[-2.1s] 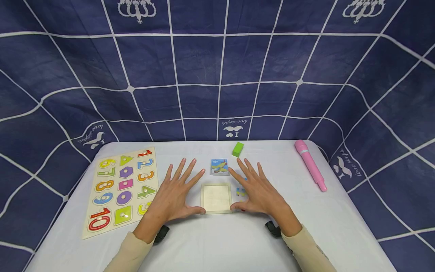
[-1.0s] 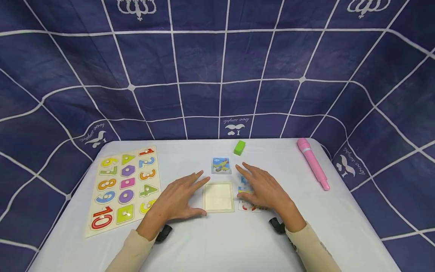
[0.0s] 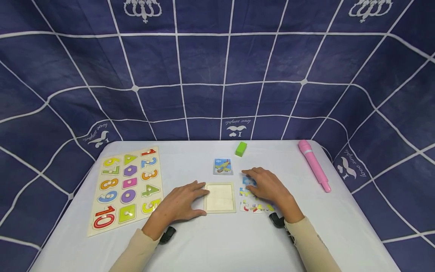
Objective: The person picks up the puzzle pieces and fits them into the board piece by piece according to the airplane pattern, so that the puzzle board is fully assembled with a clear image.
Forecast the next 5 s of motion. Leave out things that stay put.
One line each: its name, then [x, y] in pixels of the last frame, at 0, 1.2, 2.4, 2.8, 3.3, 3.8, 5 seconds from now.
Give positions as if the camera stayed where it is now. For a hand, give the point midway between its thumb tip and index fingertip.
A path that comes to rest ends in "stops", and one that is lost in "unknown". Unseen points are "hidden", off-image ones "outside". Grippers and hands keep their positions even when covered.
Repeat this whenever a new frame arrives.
blue sky corner puzzle piece: [247, 181] [246, 182] [240, 184] [233, 186] [225, 189] [218, 191] [211, 190]
right hand: [242, 182] [243, 184] [235, 187] [229, 188] [220, 192] [213, 194] [207, 193]

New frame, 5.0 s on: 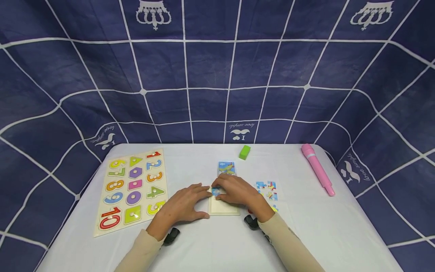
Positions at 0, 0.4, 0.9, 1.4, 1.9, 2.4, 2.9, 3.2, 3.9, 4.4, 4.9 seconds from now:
blue sky edge puzzle piece: [261, 185] [261, 185] [261, 185] [261, 185] [261, 185] [261, 184] [261, 185] [260, 185] [249, 185] [240, 186] [233, 189]
right hand: [211, 195] [222, 193] [232, 191] [241, 188] [252, 188] [258, 187] [260, 187] [259, 187] [248, 188] [238, 189] [231, 192]

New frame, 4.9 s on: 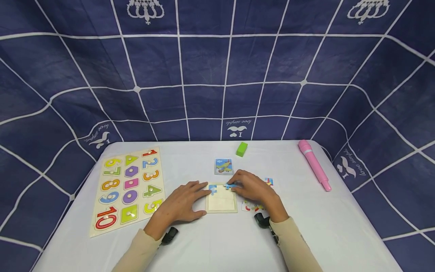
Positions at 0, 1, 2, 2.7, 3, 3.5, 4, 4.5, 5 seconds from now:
blue sky edge puzzle piece: [230, 187] [220, 189] stops
right hand: [228, 189] [219, 193] [224, 191] [244, 186] [248, 186] [257, 185] [266, 184] stops

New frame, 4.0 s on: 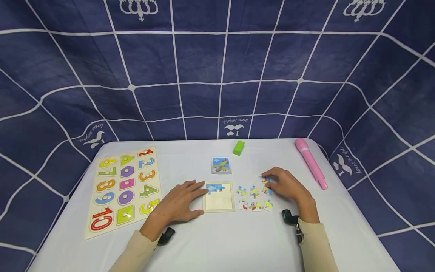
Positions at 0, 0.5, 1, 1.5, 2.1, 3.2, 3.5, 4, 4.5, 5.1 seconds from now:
airplane tail corner puzzle piece: [266, 181] [266, 180] [266, 180] [265, 179] [254, 179] [234, 184] [229, 186] stops
right hand: [263, 183] [266, 182] [265, 182] [263, 181] [251, 181] [232, 187] [227, 190] [223, 193] [222, 193] [230, 191]

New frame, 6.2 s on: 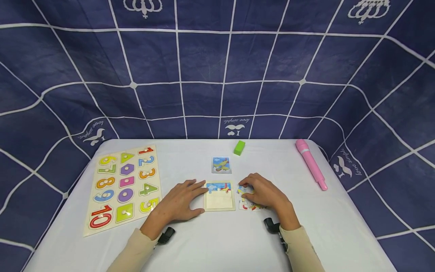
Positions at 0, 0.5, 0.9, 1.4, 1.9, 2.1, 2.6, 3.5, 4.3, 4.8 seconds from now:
blue and yellow edge puzzle piece: [242, 190] [242, 190] [239, 189] [230, 189] [222, 192] [220, 193] [213, 195] stops
right hand: [240, 194] [240, 193] [237, 192] [228, 192] [220, 195] [217, 196] [210, 198] [208, 198] [213, 196] [227, 192]

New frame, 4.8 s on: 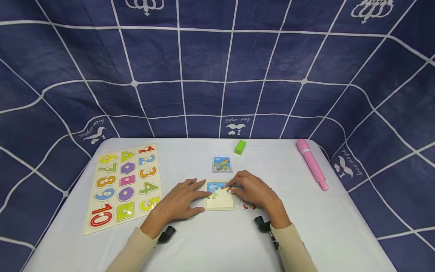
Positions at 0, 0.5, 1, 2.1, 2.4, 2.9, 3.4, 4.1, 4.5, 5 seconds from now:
yellow airplane body puzzle piece: hidden hidden hidden [255, 191] [255, 191] [249, 191] [239, 190] [228, 192] [223, 194] [220, 195]
right hand: [228, 192] [238, 191] [244, 193] [252, 195] [251, 195] [245, 195] [235, 195] [224, 197] [219, 200] [216, 200]

